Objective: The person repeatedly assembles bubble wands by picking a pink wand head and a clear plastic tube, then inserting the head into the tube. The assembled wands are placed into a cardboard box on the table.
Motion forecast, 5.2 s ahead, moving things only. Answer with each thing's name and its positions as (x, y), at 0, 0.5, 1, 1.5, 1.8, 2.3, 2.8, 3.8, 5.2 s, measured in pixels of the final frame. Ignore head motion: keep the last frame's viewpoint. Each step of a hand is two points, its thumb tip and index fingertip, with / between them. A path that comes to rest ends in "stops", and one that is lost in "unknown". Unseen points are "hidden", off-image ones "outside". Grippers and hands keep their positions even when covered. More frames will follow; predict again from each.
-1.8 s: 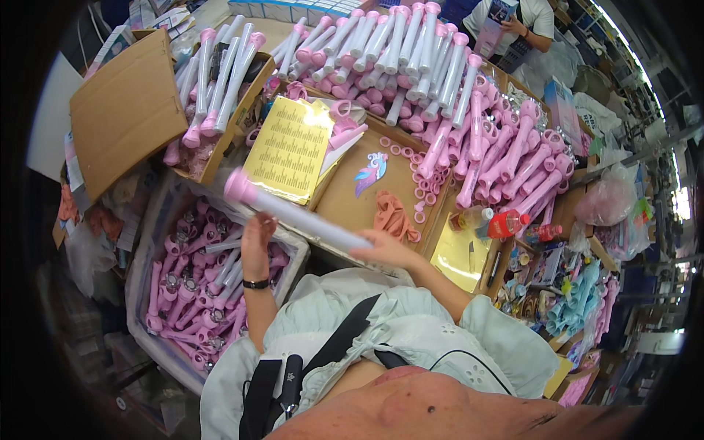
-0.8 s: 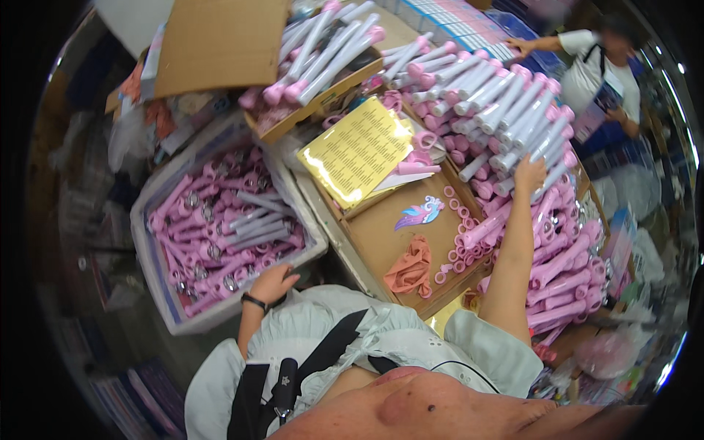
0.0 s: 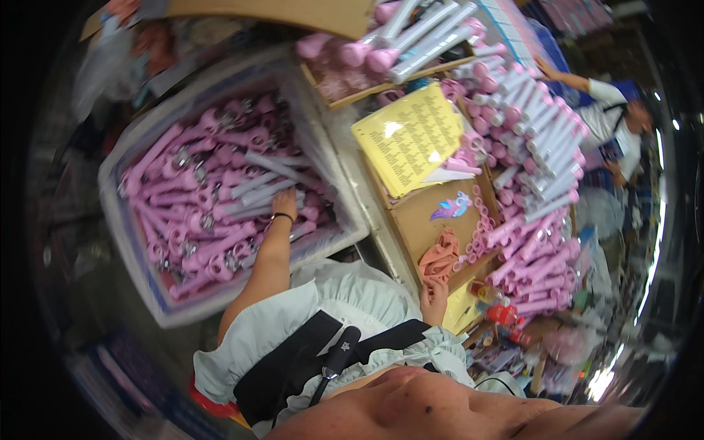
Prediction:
white tube wand with pink cap: hidden (264, 224) (439, 245) (464, 276) (438, 196) (391, 245) (402, 263) (412, 264) (426, 271)
left hand: (292, 201)/(293, 187) (290, 221)/(292, 209) (318, 298)/(349, 248) (410, 244)/(410, 252) (413, 241)/(430, 242) (380, 196)/(355, 164) (374, 206)/(373, 219) (384, 185)/(385, 218) (404, 225)/(396, 221)
right hand: (425, 287)/(426, 282) (417, 284)/(419, 279) (422, 242)/(405, 218) (502, 279)/(498, 276) (410, 263)/(418, 251) (404, 289)/(407, 275) (433, 302)/(443, 291) (420, 309)/(417, 299) (441, 299)/(434, 285)

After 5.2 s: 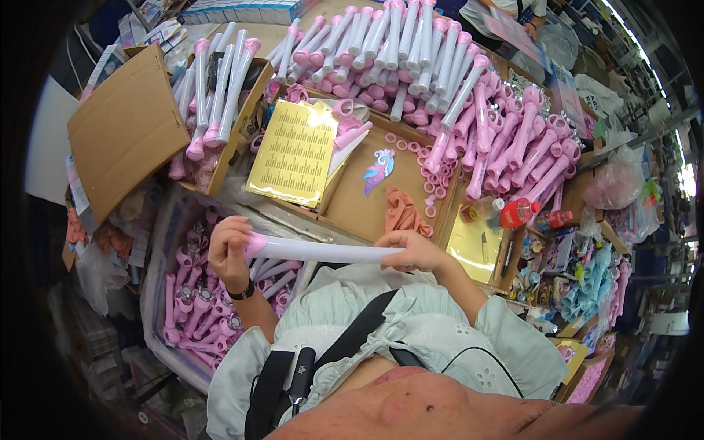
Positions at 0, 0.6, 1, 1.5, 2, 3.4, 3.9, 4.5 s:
white tube wand with pink cap: (321, 252) (308, 246) (296, 252) (301, 262) (359, 252) (303, 241) (306, 234) (337, 195)
left hand: (235, 239)/(244, 238) (223, 244)/(246, 204) (301, 237)/(293, 227) (348, 255)/(346, 238) (371, 254)/(366, 236) (281, 255)/(252, 221) (268, 231)/(257, 201) (354, 240)/(349, 209)
right hand: (383, 260)/(376, 252) (377, 251)/(367, 268) (361, 239)/(363, 231) (361, 223)/(348, 225) (376, 207)/(354, 214) (394, 228)/(390, 230) (381, 251)/(379, 236) (379, 258)/(368, 240)

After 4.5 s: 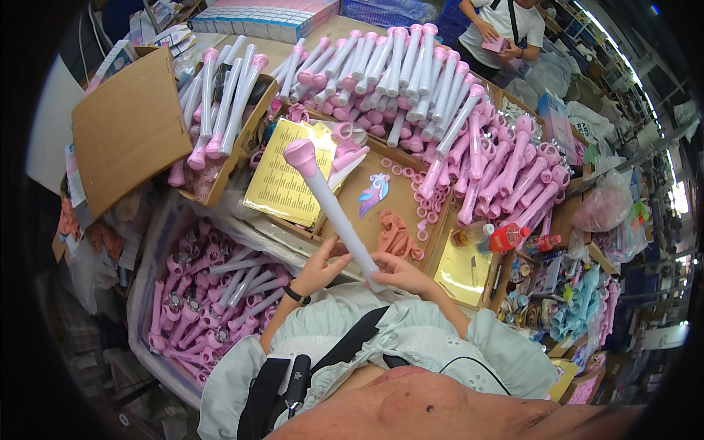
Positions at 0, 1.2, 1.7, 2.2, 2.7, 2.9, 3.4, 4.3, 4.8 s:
white tube wand with pink cap: (336, 214) (422, 51) (425, 50) (425, 58) stops
white tube wand with pink cap: hidden (256, 308) (256, 308) (256, 308) (256, 308) (257, 306) (272, 272) (408, 195) (309, 249)
left hand: (349, 259)/(346, 230) (308, 288)/(306, 290) (305, 304)/(301, 305) (275, 301)/(269, 297) (301, 312)/(298, 314) (297, 313)/(293, 315) (299, 271)/(288, 260) (374, 269)/(369, 252) (269, 216)/(285, 193)
right hand: (373, 277)/(362, 260) (412, 74)/(424, 79) (400, 71)/(416, 75) (394, 256)/(395, 252) (392, 286)/(395, 282) (389, 292)/(392, 289) (334, 267)/(337, 244) (368, 212)/(367, 217) (338, 284)/(339, 271)

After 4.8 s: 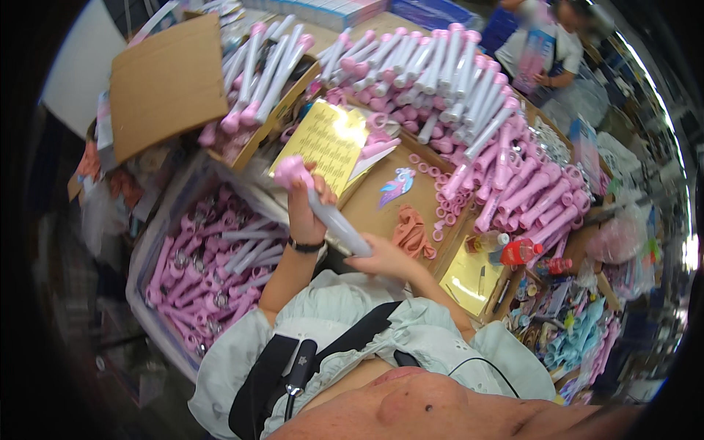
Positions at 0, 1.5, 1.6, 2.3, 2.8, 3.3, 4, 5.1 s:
white tube wand with pink cap: (328, 213) (320, 205) (312, 202) (322, 204) (379, 232) (355, 242) (353, 234) (371, 229)
left hand: (294, 181)/(313, 164) (265, 199)/(305, 164) (283, 219)/(313, 169) (377, 253)/(371, 209) (373, 272)/(372, 223) (378, 291)/(394, 250) (382, 276)/(388, 238) (294, 187)/(304, 204)
right hand: (348, 262)/(351, 251) (395, 244)/(398, 238) (402, 235)/(400, 241) (388, 224)/(386, 209) (361, 225)/(347, 221) (353, 216)/(347, 213) (359, 233)/(353, 231) (416, 262)/(416, 241)

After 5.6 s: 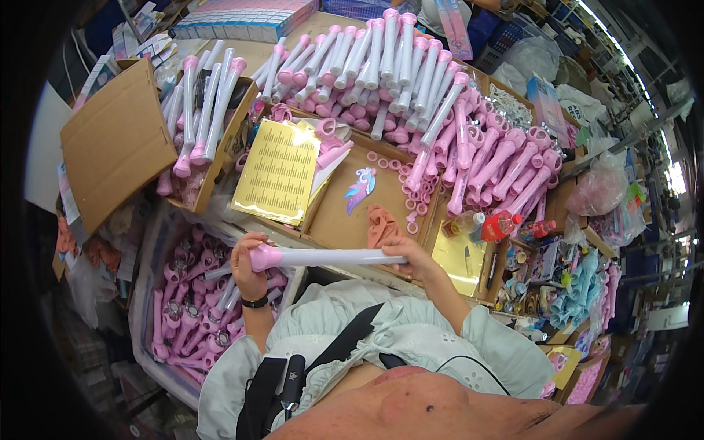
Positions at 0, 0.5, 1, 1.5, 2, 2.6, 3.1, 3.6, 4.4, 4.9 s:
white tube wand with pink cap: (327, 257) (338, 255) (357, 263) (321, 252) (438, 80) (430, 57) stops
left hand: (241, 246)/(259, 247) (255, 225)/(267, 235) (296, 270)/(304, 275) (260, 241)/(268, 237) (259, 264)/(263, 259) (240, 299)/(241, 294) (241, 286)/(245, 286) (290, 310)/(284, 305) (278, 307)/(270, 299) (259, 286)/(252, 283)
right hand: (385, 250)/(380, 248) (393, 247)/(390, 241) (427, 222)/(413, 218) (384, 281)/(370, 281) (428, 121)/(425, 127) (418, 82)/(421, 88) (420, 125)/(419, 123) (385, 273)/(385, 269) (367, 274)/(367, 268) (356, 275)/(355, 268)

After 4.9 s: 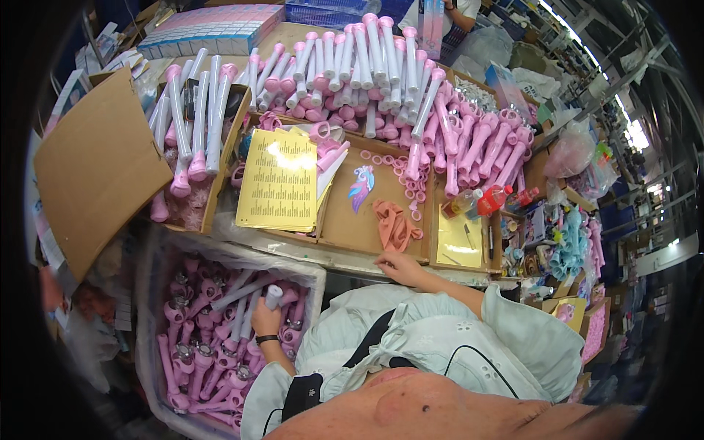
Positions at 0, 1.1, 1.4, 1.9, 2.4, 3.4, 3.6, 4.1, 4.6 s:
white tube wand with pink cap: (269, 306) (362, 254) (386, 255) (377, 260) (369, 261) (376, 224) (374, 224) (381, 221) (371, 239)
left hand: (275, 304)/(267, 304) (291, 260)/(297, 248) (401, 260)/(387, 234) (392, 262)/(384, 242) (379, 253)/(366, 245) (302, 226)/(303, 221) (303, 230)/(303, 216) (292, 227)/(304, 215) (309, 234)/(320, 214)
right hand: (381, 268)/(377, 262) (411, 238)/(405, 235) (388, 275)/(362, 259) (383, 281)/(378, 277) (375, 280)/(370, 271) (435, 208)/(425, 202) (439, 208)/(430, 200) (445, 203)/(435, 196) (419, 213)/(413, 221)

